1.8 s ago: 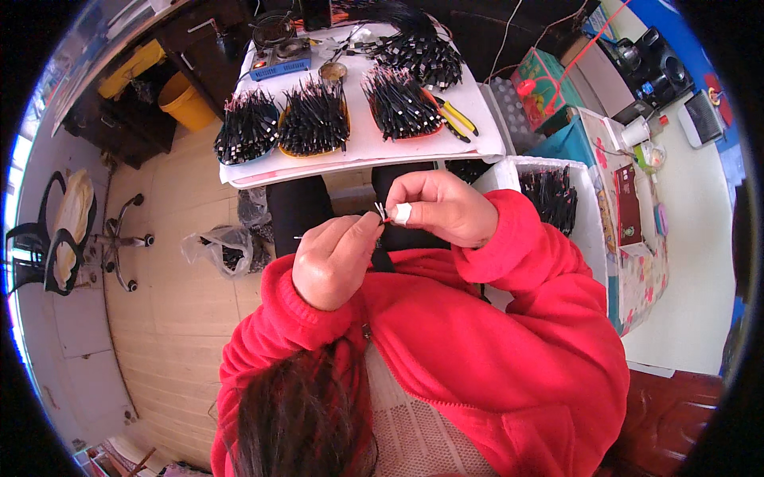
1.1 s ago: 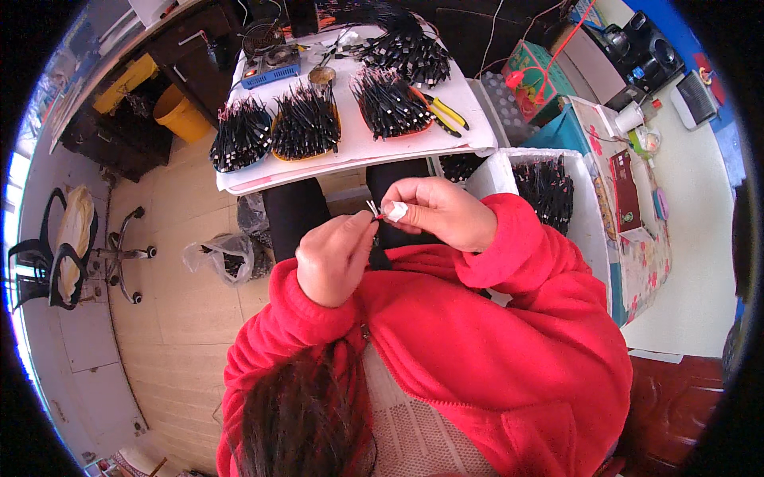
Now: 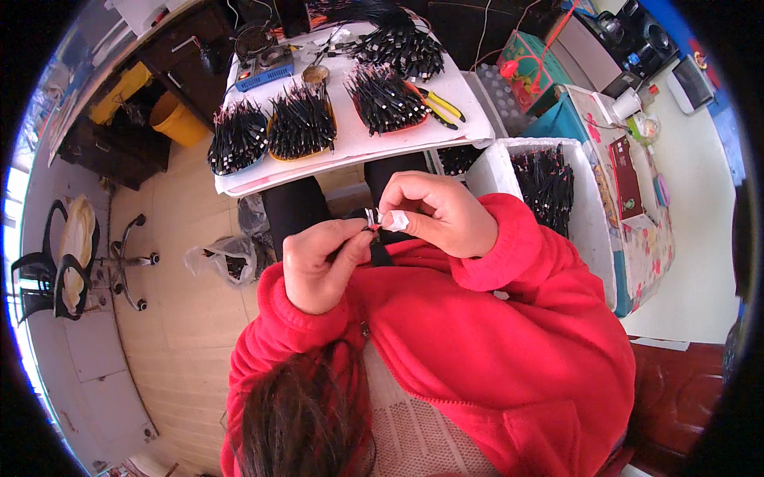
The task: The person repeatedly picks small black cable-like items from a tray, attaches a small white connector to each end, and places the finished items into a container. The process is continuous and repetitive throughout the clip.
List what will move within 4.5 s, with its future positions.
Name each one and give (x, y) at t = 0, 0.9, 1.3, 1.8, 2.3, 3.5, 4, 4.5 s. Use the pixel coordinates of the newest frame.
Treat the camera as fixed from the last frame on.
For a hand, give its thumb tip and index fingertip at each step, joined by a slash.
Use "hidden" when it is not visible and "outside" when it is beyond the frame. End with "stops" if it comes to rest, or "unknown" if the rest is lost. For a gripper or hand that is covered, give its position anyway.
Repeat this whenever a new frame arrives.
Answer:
black multi-lead cable assembly: (368, 228) (361, 234) (339, 221) (352, 224) (350, 228) (372, 243) (355, 186) (290, 57)
left hand: (365, 239)/(367, 229) (353, 237)/(361, 233) (329, 227)/(340, 219) (345, 230)/(354, 219) (340, 230)/(350, 223) (365, 249)/(374, 237) (350, 194)/(358, 188) (284, 60)/(285, 59)
right hand: (389, 223)/(389, 215) (388, 236)/(379, 224) (412, 201)/(410, 191) (366, 221)/(369, 208) (380, 225)/(377, 205) (383, 241)/(384, 232) (364, 187)/(368, 177) (352, 134)/(348, 140)

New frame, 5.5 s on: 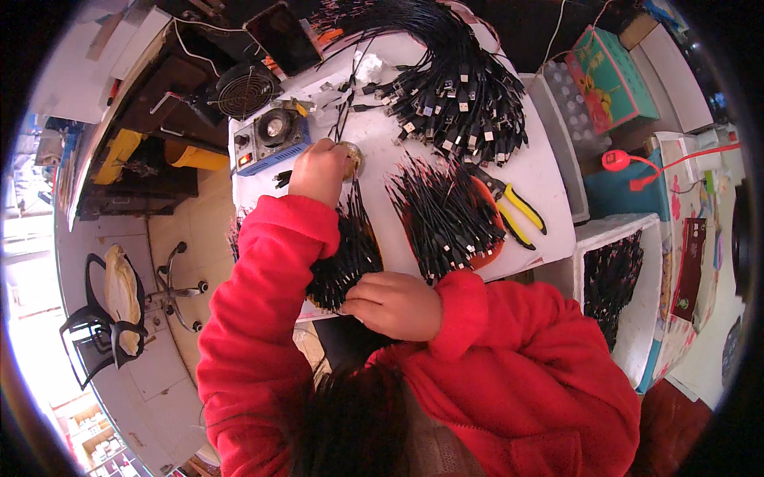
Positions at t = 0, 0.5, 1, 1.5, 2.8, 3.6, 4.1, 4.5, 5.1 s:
black multi-lead cable assembly: (345, 165) (345, 164) (268, 139) (265, 131) hidden hidden (652, 290) (643, 311) (628, 342)
left hand: (345, 161)/(341, 160) (343, 159)/(338, 156) (268, 142)/(264, 137) (264, 132)/(260, 130) (384, 440)/(392, 406) (403, 319)/(406, 313) (410, 315)/(412, 313) (403, 312)/(405, 308) (428, 316)/(428, 316)
right hand: (364, 320)/(354, 311) (369, 325)/(357, 317) (374, 334)/(366, 329) (377, 326)/(369, 321) (497, 398)/(495, 375) (680, 301)/(683, 296) (641, 314)/(642, 314) (599, 309)/(599, 301) (494, 317)/(493, 307)

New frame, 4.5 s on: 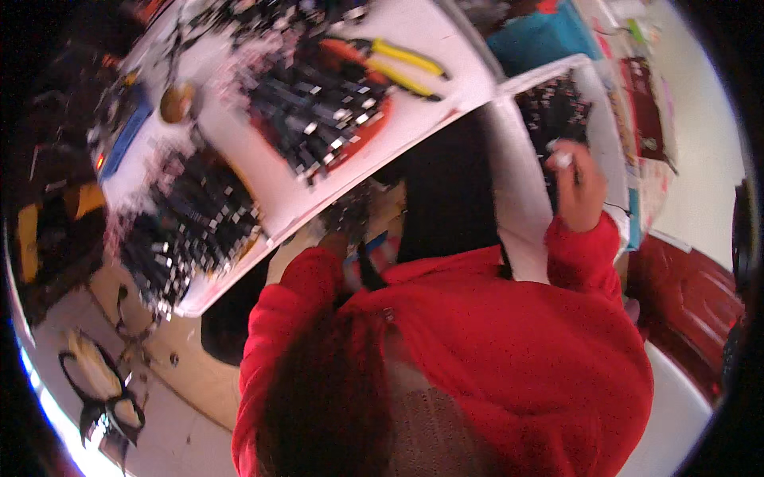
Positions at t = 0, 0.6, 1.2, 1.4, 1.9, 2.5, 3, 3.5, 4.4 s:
black multi-lead cable assembly: (607, 162) (602, 199) stops
black cable with stripped end: hidden hidden (359, 313) (352, 346) (205, 311) (207, 289) (221, 301) (226, 307) (366, 391)
short black cable lead: hidden hidden hidden hidden hidden hidden hidden (133, 248) (312, 405)
left hand: (344, 246)/(344, 241) (369, 239)/(370, 239) (331, 293)/(325, 285) (304, 341)/(289, 326) (139, 305)/(138, 294) (132, 236)/(130, 238) (141, 246)/(138, 251) (133, 251)/(133, 256) (321, 408)/(318, 398)
right hand: (559, 159)/(555, 150) (432, 207)/(425, 195) (346, 305)/(340, 293) (326, 333)/(319, 321) (202, 333)/(209, 327) (225, 297)/(233, 296) (240, 310)/(248, 308) (246, 314)/(252, 313) (344, 420)/(321, 400)

